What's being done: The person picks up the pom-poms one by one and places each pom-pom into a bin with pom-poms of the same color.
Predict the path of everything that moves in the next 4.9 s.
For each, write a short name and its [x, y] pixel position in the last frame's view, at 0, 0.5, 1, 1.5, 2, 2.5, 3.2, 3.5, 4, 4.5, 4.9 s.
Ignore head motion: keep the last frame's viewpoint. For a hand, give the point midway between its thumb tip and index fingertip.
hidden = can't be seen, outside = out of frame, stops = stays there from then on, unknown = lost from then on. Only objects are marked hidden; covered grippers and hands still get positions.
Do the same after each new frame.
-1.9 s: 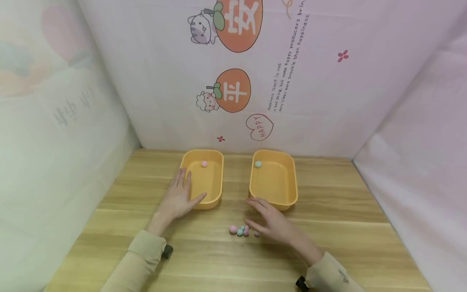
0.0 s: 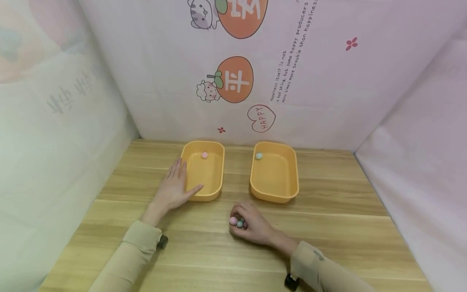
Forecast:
large pink pom-pom: [233, 221] [233, 220] [233, 215] [230, 211] [230, 207] [231, 203] [233, 199] [232, 199] [230, 196] [228, 189] [224, 183]
right hand: [236, 223] [236, 222] [236, 218] [234, 214] [232, 208] [234, 206] [235, 200] [235, 201] [233, 198] [230, 190] [227, 185]

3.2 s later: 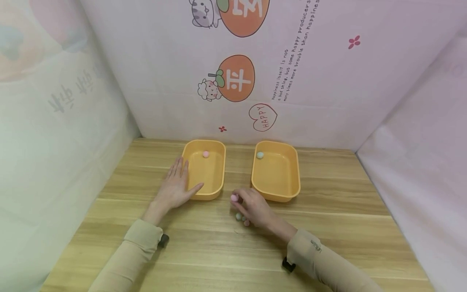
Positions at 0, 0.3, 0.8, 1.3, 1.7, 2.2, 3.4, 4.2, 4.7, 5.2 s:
large pink pom-pom: [234, 198] [233, 198] [232, 196] [229, 188] [225, 182] [219, 174] [211, 165] [210, 172] stops
right hand: [236, 199] [236, 200] [234, 198] [232, 189] [229, 184] [221, 175] [214, 167] [217, 170] [224, 180] [230, 192]

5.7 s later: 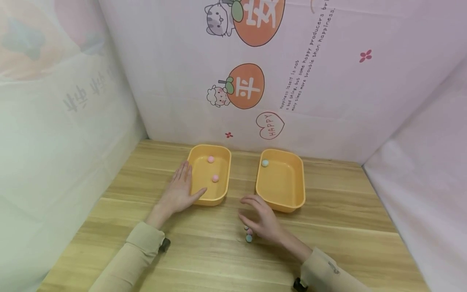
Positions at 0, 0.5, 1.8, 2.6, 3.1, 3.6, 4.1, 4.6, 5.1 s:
small pink pom-pom: [259, 233] [259, 233] [259, 233] [260, 232] [260, 232] [261, 229] [258, 224] [256, 216] [248, 207]
right hand: [243, 209] [256, 218] [261, 234] [261, 232] [262, 233] [262, 229] [261, 225] [259, 216] [250, 208]

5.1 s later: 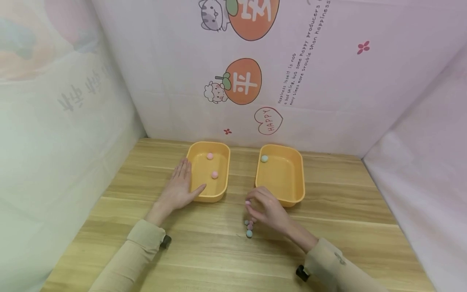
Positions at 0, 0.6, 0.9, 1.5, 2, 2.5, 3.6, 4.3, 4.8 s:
small pink pom-pom: [248, 203] [236, 189] [231, 182] [224, 175] [219, 170] [217, 167] [219, 156] stops
right hand: [250, 204] [239, 189] [234, 182] [227, 175] [221, 171] [219, 168] [229, 165] [236, 187] [243, 204]

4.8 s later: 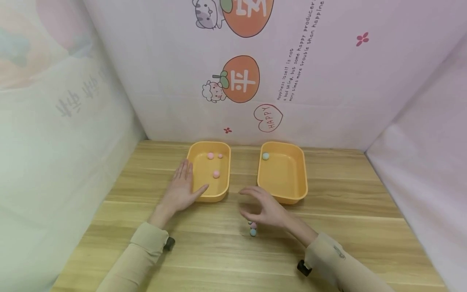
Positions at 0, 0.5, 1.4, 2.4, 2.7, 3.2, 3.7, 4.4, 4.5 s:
right hand: [245, 203] [255, 211] [262, 216] [262, 218] [261, 218] [263, 216] stops

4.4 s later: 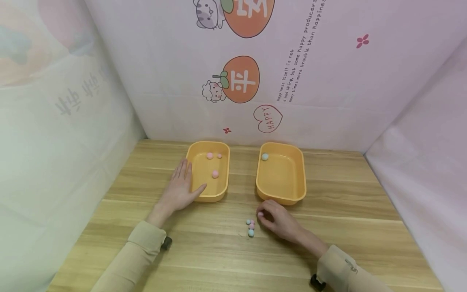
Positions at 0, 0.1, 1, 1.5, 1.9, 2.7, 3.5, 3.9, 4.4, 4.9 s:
small pink pom-pom: [260, 214] [260, 214] [254, 210] [248, 205] [245, 197] [233, 183] [223, 169] [221, 165] [221, 162] [221, 171]
right hand: [262, 216] [262, 216] [256, 211] [251, 206] [247, 198] [237, 183] [227, 170] [225, 166] [224, 162] [228, 164]

